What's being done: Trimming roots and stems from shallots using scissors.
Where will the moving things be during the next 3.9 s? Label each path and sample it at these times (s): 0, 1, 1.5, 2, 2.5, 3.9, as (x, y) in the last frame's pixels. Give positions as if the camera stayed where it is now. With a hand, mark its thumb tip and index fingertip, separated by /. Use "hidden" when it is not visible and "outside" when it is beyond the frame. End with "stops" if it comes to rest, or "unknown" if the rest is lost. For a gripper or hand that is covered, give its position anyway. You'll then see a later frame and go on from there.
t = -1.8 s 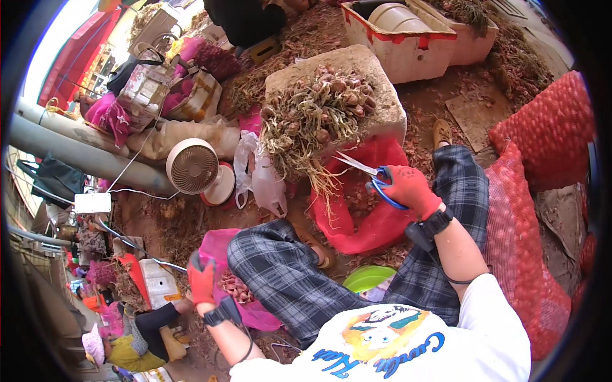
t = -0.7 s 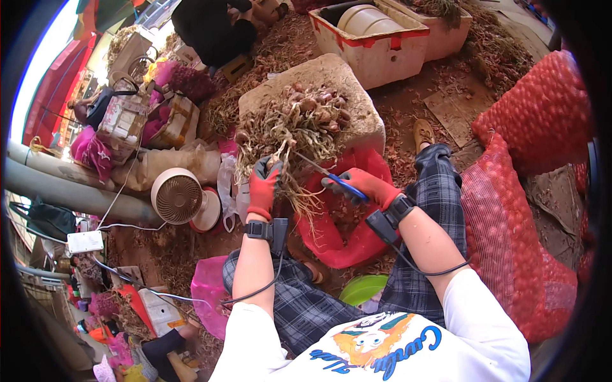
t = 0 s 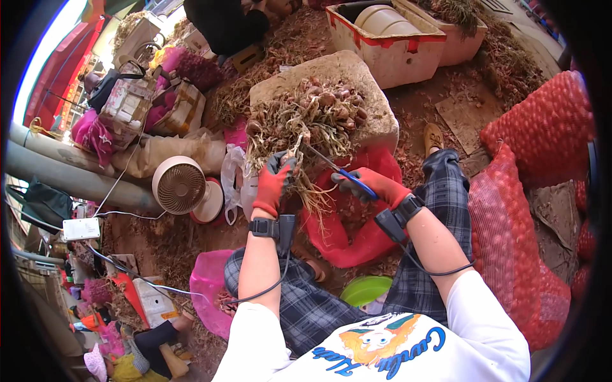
blue-handled scissors: (341, 172) (346, 183) (370, 177) (372, 170) (360, 183) (364, 181)
shallot cluster with dry stems: (287, 159) (335, 203) (343, 203) (328, 209) (350, 209) (338, 212)
left hand: (289, 159)/(289, 153) (344, 212)/(344, 204) (331, 200)/(337, 197) (325, 201)/(326, 197) (349, 201)/(354, 199) (326, 195)/(340, 201)
right hand: (337, 178)/(348, 195) (341, 201)/(341, 201) (360, 187)/(357, 194) (367, 187)/(360, 180) (359, 201)/(362, 205) (359, 198)/(361, 197)

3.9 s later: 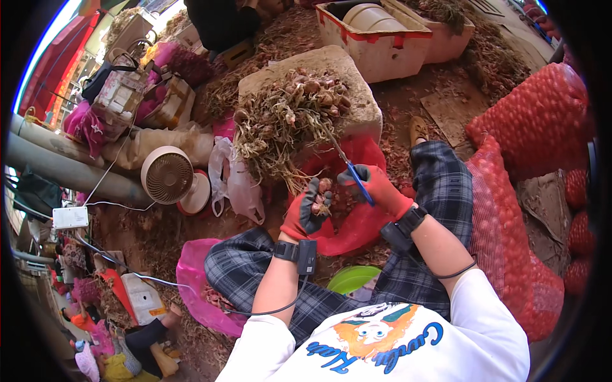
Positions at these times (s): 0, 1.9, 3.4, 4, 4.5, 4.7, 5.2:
blue-handled scissors: (348, 165) (347, 172) (342, 191) (336, 189) (355, 158) (345, 171) (350, 161)
shallot cluster with dry stems: (322, 196) (330, 192) (306, 190) (313, 191) (334, 196) (333, 210) (179, 288)
left hand: (311, 180)/(324, 185) (328, 189)/(333, 181) (292, 174)/(302, 176) (301, 178)/(312, 180) (335, 182)/(348, 185) (328, 194)/(338, 197) (170, 277)/(170, 268)
right hand: (343, 181)/(345, 181) (335, 187)/(335, 185) (339, 206)/(345, 202) (332, 208)/(348, 191) (346, 177)/(346, 186) (342, 190)/(344, 190) (343, 173)/(344, 177)

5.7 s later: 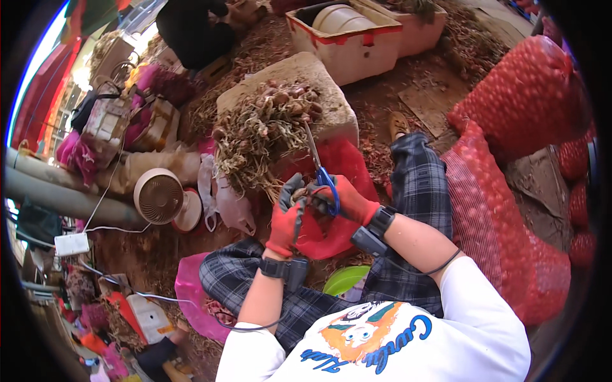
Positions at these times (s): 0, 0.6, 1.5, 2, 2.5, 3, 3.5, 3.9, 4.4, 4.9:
blue-handled scissors: (320, 172) (317, 196) (317, 202) (316, 196) (316, 197) (318, 195) (323, 180) (331, 169) (305, 188) (324, 170)
shallot cluster with dry stems: (305, 195) (276, 189) (280, 193) (281, 196) (281, 188) (286, 190) (310, 201) (318, 196) (300, 202) (311, 204)
left hand: (301, 196)/(301, 180) (270, 195)/(275, 188) (276, 195)/(279, 187) (269, 191)/(279, 192) (276, 195)/(272, 181) (283, 194)/(276, 178) (304, 197)/(307, 191) (310, 201)/(310, 195) (303, 201)/(308, 194) (304, 198)/(308, 196)
right hand: (311, 189)/(311, 192) (314, 220)/(326, 198) (314, 210)/(329, 208) (313, 209)/(327, 198) (312, 219)/(330, 197) (314, 208)/(332, 202) (311, 195)/(315, 202) (320, 180)/(317, 186) (310, 201)/(311, 191) (316, 185)/(313, 187)

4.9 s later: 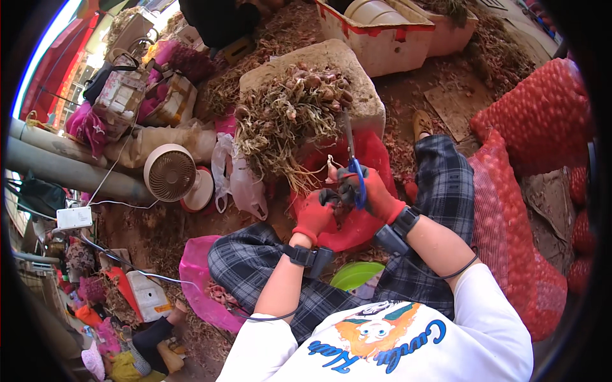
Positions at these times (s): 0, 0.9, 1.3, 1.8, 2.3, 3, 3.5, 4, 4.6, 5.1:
blue-handled scissors: (353, 160) (345, 168) (341, 178) (351, 179) (356, 179) (350, 181) (329, 177) (346, 163) (336, 184) (344, 172)
shallot cluster with dry stems: (335, 195) (327, 182) (325, 185) (303, 178) (303, 174) (302, 172) (322, 189) (327, 187) (300, 177) (306, 176)
left hand: (327, 187)/(331, 186) (325, 185)/(332, 181) (322, 183)/(328, 181) (297, 178)/(302, 170) (298, 175)/(302, 166) (301, 175)/(297, 165) (327, 187)/(325, 181) (325, 183)/(324, 176) (293, 178)/(297, 171) (298, 177)/(302, 172)
right hand: (344, 176)/(340, 177) (341, 183)/(344, 181) (334, 195)/(338, 191) (352, 194)/(361, 173) (357, 193)/(371, 183) (350, 193)/(362, 182) (333, 191)/(337, 179) (338, 181)/(341, 178) (337, 203)/(353, 177) (339, 191)/(354, 168)

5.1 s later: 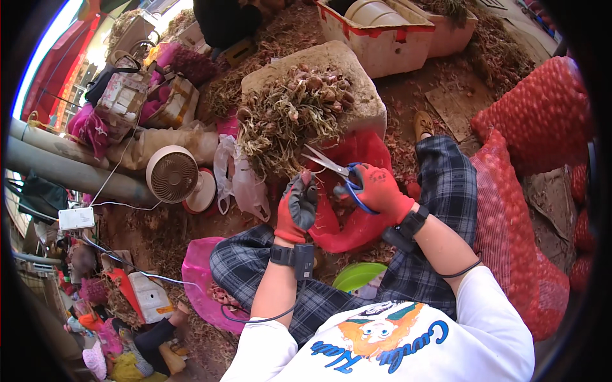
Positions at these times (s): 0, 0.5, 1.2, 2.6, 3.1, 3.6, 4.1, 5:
blue-handled scissors: (344, 173) (346, 163) (347, 181) (348, 186) (352, 185) (343, 188) (362, 199) (373, 134)
shallot cluster with dry stems: (306, 178) (328, 184) (303, 179) (299, 175) (299, 174) (296, 183) hidden hidden
left hand: (298, 179)/(302, 173) (319, 183)/(325, 181) (294, 178)/(295, 168) (297, 176)/(295, 169) (295, 176)/(293, 167) (288, 178)/(287, 173) (199, 277)/(199, 274) (315, 132)/(309, 132)
right hand: (340, 192)/(354, 169) (338, 176)/(346, 167) (350, 196)/(361, 181) (344, 202)/(357, 190) (347, 201)/(359, 192) (345, 200)/(356, 190) (365, 205)/(376, 193) (369, 142)/(377, 144)

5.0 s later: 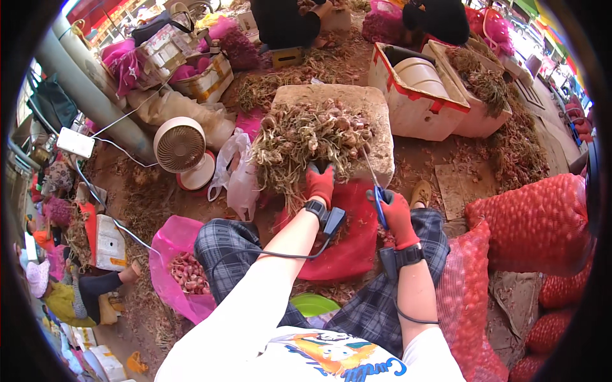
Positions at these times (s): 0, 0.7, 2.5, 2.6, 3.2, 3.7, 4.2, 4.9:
blue-handled scissors: (377, 190) (342, 196) (348, 206) (348, 206) (349, 207) (344, 221) (338, 222) (337, 220)
shallot with long dry stem: (319, 163) (279, 178) (328, 212) (328, 213) (329, 217) (338, 225) hidden hidden
left hand: (326, 165)/(321, 162) (274, 168)/(282, 173) (331, 217)/(334, 211) (330, 218)/(333, 210) (325, 216)/(329, 216) (336, 219)/(333, 219) (342, 213)/(342, 216) (339, 211)/(336, 214)
right hand: (371, 195)/(376, 199) (341, 200)/(336, 208) (341, 213)/(336, 213) (340, 213)/(336, 213) (338, 217)/(336, 214) (343, 221)/(338, 220) (332, 226)/(332, 223) (338, 228)/(338, 227)

